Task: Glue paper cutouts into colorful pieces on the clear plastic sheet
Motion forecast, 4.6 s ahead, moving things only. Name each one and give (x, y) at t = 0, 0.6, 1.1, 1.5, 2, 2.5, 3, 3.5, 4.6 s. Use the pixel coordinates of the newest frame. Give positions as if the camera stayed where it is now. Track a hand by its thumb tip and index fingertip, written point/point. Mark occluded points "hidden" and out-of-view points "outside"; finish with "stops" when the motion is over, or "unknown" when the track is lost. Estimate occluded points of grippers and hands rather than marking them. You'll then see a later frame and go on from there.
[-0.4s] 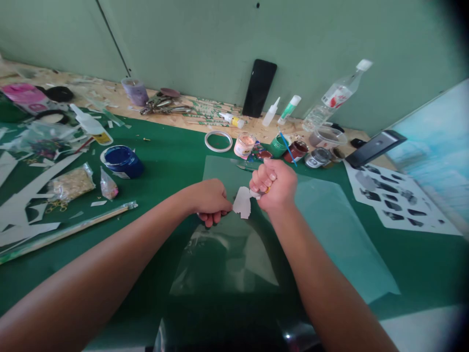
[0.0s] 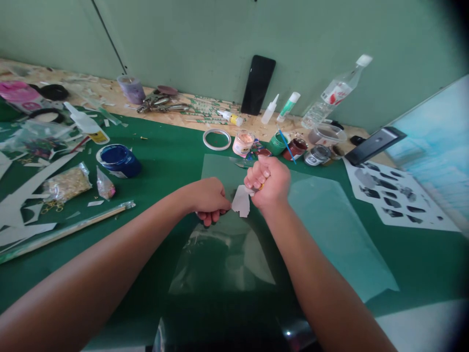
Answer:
white glue bottle with yellow label: (261, 186) (269, 188) (268, 192) (260, 192) (262, 194) (276, 198) (265, 198) (271, 204) (271, 188)
right hand: (260, 156)/(270, 176) (264, 155)/(274, 177) (259, 160)/(272, 182) (250, 163)/(263, 184) (249, 167)/(263, 187) (259, 167)/(273, 187) (247, 169)/(262, 190) (254, 172)/(269, 192) (263, 152)/(271, 175)

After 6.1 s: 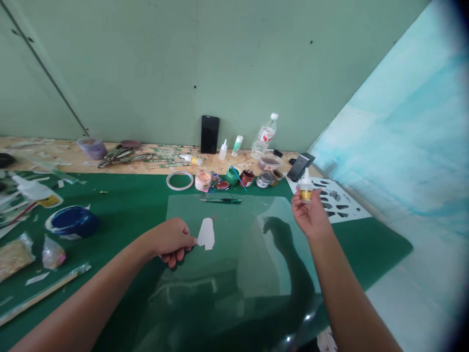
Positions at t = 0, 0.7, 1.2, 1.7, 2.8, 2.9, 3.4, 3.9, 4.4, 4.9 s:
white glue bottle with yellow label: (306, 188) (292, 178) (296, 185) (292, 187) stops
left hand: (202, 245)/(187, 250) (197, 242)/(187, 250) (198, 241)/(186, 249) (197, 243)/(186, 250) (192, 249)/(189, 252) (193, 255)/(190, 258) (203, 296)/(199, 283) (193, 297)/(187, 283) (193, 253)/(194, 252) (198, 246)/(201, 249)
right hand: (319, 183)/(305, 189) (293, 177)/(286, 182) (286, 186)/(290, 190) unknown

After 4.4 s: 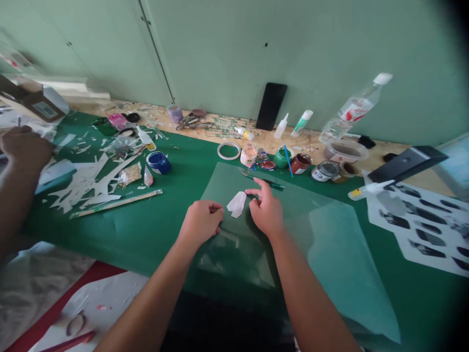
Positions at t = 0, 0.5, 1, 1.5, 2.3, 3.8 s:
white paper cutout: (237, 203) (238, 204) (237, 206) (230, 213) (225, 224) (198, 234)
left hand: (221, 211)/(223, 212) (227, 208)/(229, 212) (219, 211)/(221, 209) (192, 253)/(197, 245) (189, 260)/(197, 254) (177, 263)/(179, 251)
right hand: (256, 202)/(253, 179) (255, 202)/(253, 180) (255, 203)/(252, 180) (250, 208)/(243, 184) (240, 223)/(232, 192) (213, 230)/(204, 203)

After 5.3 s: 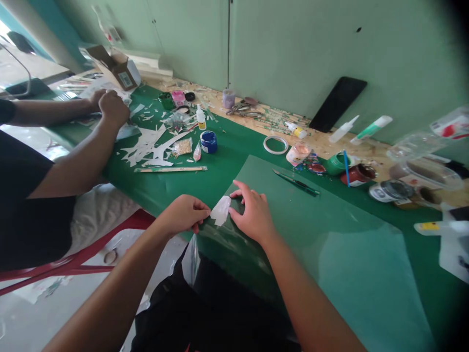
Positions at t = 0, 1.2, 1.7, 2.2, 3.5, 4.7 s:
left hand: (211, 214)/(210, 219) (205, 216)/(206, 220) (209, 212)/(207, 217) (211, 211)/(206, 218) (208, 211)/(198, 215) (209, 211)/(211, 216)

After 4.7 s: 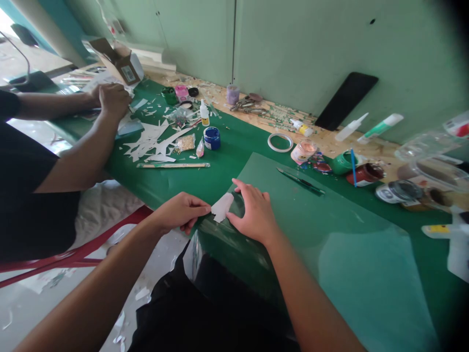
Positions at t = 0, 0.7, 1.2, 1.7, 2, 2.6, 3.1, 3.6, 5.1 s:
white paper cutout: (222, 206) (217, 200) (217, 180) (234, 183) (238, 183) (243, 201) stops
left hand: (212, 209)/(213, 214) (207, 203)/(208, 208) (206, 188)/(203, 195) (223, 191)/(220, 200) (227, 190)/(224, 201) (229, 201)/(222, 213) stops
right hand: (230, 211)/(233, 181) (246, 199)/(246, 188) (262, 194)/(262, 189) (254, 197)/(255, 192) (253, 201)/(250, 196) (262, 193)/(262, 189) (262, 195)/(261, 191) (262, 194)/(261, 191) (259, 195)/(257, 192)

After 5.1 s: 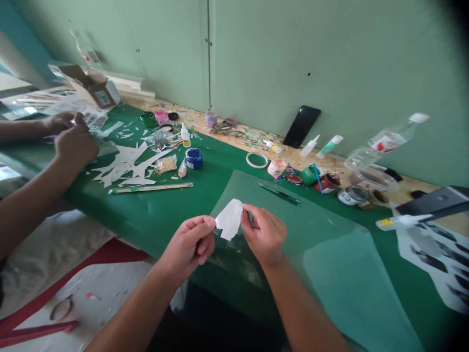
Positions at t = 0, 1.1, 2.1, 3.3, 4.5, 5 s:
white paper cutout: (230, 218) (228, 211) (232, 168) (235, 170) (239, 173) (238, 175)
left hand: (217, 219)/(210, 232) (216, 210)/(207, 225) (225, 171)/(224, 179) (231, 177)/(229, 182) (237, 184)/(234, 188) (237, 186)/(235, 188)
right hand: (245, 210)/(243, 207) (244, 209)/(242, 209) (258, 194)/(259, 196) (255, 178)/(252, 176) stops

